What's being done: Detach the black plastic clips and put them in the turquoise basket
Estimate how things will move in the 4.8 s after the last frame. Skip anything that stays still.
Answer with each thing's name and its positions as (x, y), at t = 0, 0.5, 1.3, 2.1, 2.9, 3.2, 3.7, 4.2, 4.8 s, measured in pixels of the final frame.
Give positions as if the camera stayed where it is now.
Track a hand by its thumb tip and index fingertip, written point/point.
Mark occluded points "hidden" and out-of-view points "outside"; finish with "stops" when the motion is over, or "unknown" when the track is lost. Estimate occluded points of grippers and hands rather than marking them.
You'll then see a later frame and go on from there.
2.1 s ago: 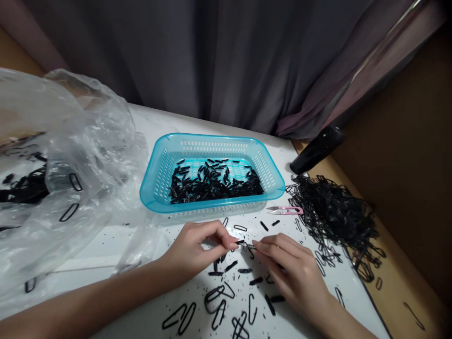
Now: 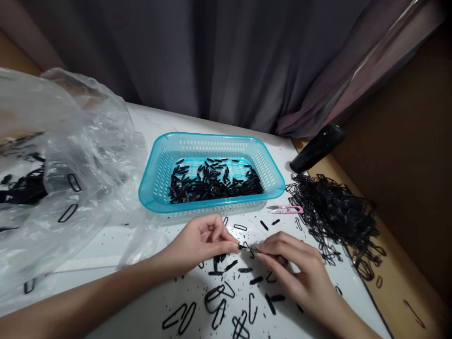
black metal tweezers: (260, 251) (257, 251) (254, 260) (257, 254) (256, 258) (256, 260) (256, 260) (255, 261) (259, 257)
black plastic clip: (241, 247) (241, 249) (242, 252) (240, 256) (239, 261) stops
left hand: (239, 246)/(214, 240) (238, 248)/(209, 242) (239, 246)/(213, 239) (240, 248)/(214, 241) (238, 254)/(218, 242) stops
right hand: (265, 257)/(255, 254) (264, 257)/(253, 253) (268, 265)/(251, 259) (267, 261)/(252, 256) (272, 265)/(254, 258) (267, 267)/(253, 257) (264, 267)/(251, 259) (263, 265)/(251, 262) (266, 264)/(253, 258)

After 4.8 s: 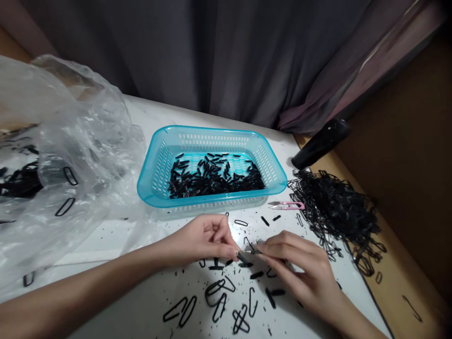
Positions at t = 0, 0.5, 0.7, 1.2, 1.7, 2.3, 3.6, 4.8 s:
black metal tweezers: (260, 252) (259, 254) (259, 253) (257, 253) (255, 253) (253, 265) (256, 256) (261, 248)
left hand: (239, 253)/(215, 240) (238, 251)/(214, 238) (238, 251)/(213, 237) (239, 253)/(210, 238) (239, 254)/(210, 239) (237, 258)/(212, 243) (214, 203)/(230, 191) (245, 241)/(238, 245)
right hand: (267, 259)/(254, 254) (271, 262)/(257, 255) (271, 260)/(257, 251) (270, 260)/(256, 254) (268, 259)/(253, 254) (264, 269)/(246, 264) (261, 260)/(250, 258) (270, 257)/(258, 247)

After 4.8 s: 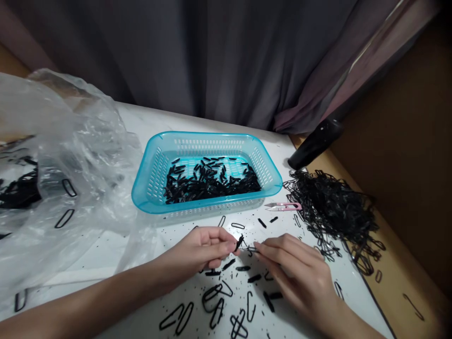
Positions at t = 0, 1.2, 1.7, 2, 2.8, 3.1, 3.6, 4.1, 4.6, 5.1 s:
black metal tweezers: (257, 250) (256, 252) (271, 249) (260, 247) (256, 249) (256, 251) (256, 264) (262, 252) (260, 248) (266, 251)
black plastic clip: (239, 242) (239, 245) (240, 245) (237, 242) (237, 245) (238, 248) (240, 245) (238, 243) (238, 243) (208, 187)
left hand: (241, 244)/(235, 248) (241, 251)/(232, 255) (241, 251)/(232, 254) (242, 247)/(234, 248) (240, 251)/(232, 254) (241, 255)/(232, 256) (240, 250)/(233, 253) (239, 245)/(233, 248) (241, 247)/(234, 250) (200, 195)/(200, 193)
right hand: (267, 260)/(254, 250) (266, 259)/(251, 256) (264, 252)/(259, 250) (269, 255)/(256, 249) (264, 254)/(252, 249) (266, 255)/(253, 253) (262, 270)/(249, 268) (265, 257)/(252, 250) (267, 256)/(255, 249) (268, 257)/(258, 251)

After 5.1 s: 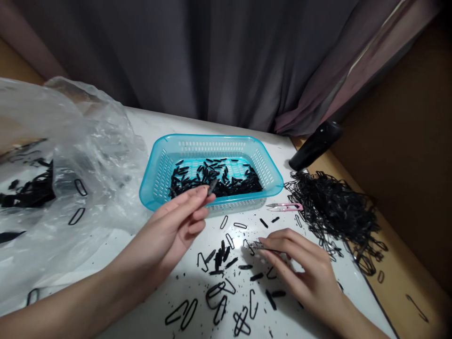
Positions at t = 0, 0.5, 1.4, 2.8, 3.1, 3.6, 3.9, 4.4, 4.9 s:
black metal tweezers: (268, 249) (269, 249) (270, 249) (257, 246) (255, 247) (255, 253) (260, 249) (257, 250) (255, 256)
black plastic clip: (226, 253) (226, 253) (232, 225) (239, 241) (239, 243) (240, 247) (239, 243) stops
left hand: (205, 194)/(205, 192) (229, 243)/(236, 246) (233, 232)/(231, 230) (243, 246)/(233, 255) (242, 248)/(232, 254) (241, 251)/(234, 259) (243, 249)/(233, 253) (242, 249)/(233, 254) (239, 247)/(227, 251)
right hand: (270, 255)/(260, 249) (270, 254)/(259, 247) (270, 253)/(261, 245) (267, 254)/(254, 246) (270, 260)/(254, 249) (268, 265)/(250, 258) (271, 257)/(256, 249) (267, 256)/(253, 250) (266, 265)/(251, 258)

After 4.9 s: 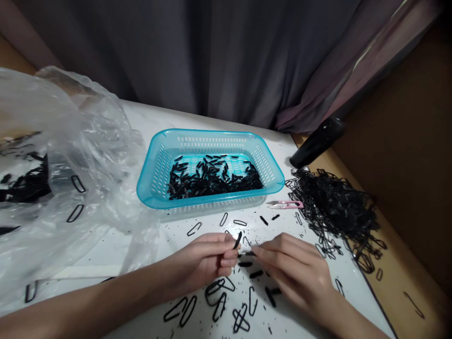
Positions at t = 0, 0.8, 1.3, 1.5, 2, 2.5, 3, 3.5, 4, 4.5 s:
black metal tweezers: (254, 254) (256, 249) (256, 249) (257, 251) (252, 264) (258, 247) (256, 248) (255, 245) (259, 246) (258, 247)
left hand: (238, 245)/(226, 249) (239, 248)/(230, 252) (237, 248)/(230, 255) (238, 248)/(228, 254) (242, 247)/(231, 255) (238, 246)/(228, 251) (242, 247)/(230, 252) (245, 246)/(233, 256) (244, 245)/(238, 254) (244, 244)/(234, 249)
right hand: (266, 263)/(250, 256) (267, 257)/(253, 248) (266, 258)/(254, 248) (266, 258)/(253, 248) (265, 270)/(248, 268) (269, 256)/(256, 248) (268, 255)/(254, 248) (269, 254)/(256, 248) (268, 256)/(258, 246) (265, 256)/(256, 247)

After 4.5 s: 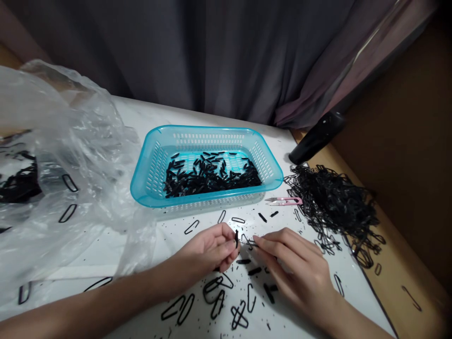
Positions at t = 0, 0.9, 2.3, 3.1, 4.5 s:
black metal tweezers: (256, 245) (253, 245) (256, 250) (262, 253) (259, 254)
black plastic clip: (237, 239) (235, 240) (237, 248) stops
left hand: (241, 242)/(232, 246) (242, 244)/(233, 253) (240, 251)/(232, 260) (243, 257)/(231, 262) (246, 256)/(233, 260)
right hand: (264, 253)/(254, 244) (268, 255)/(254, 247) (267, 255)/(255, 252) (258, 255)/(252, 257) (266, 259)/(253, 254)

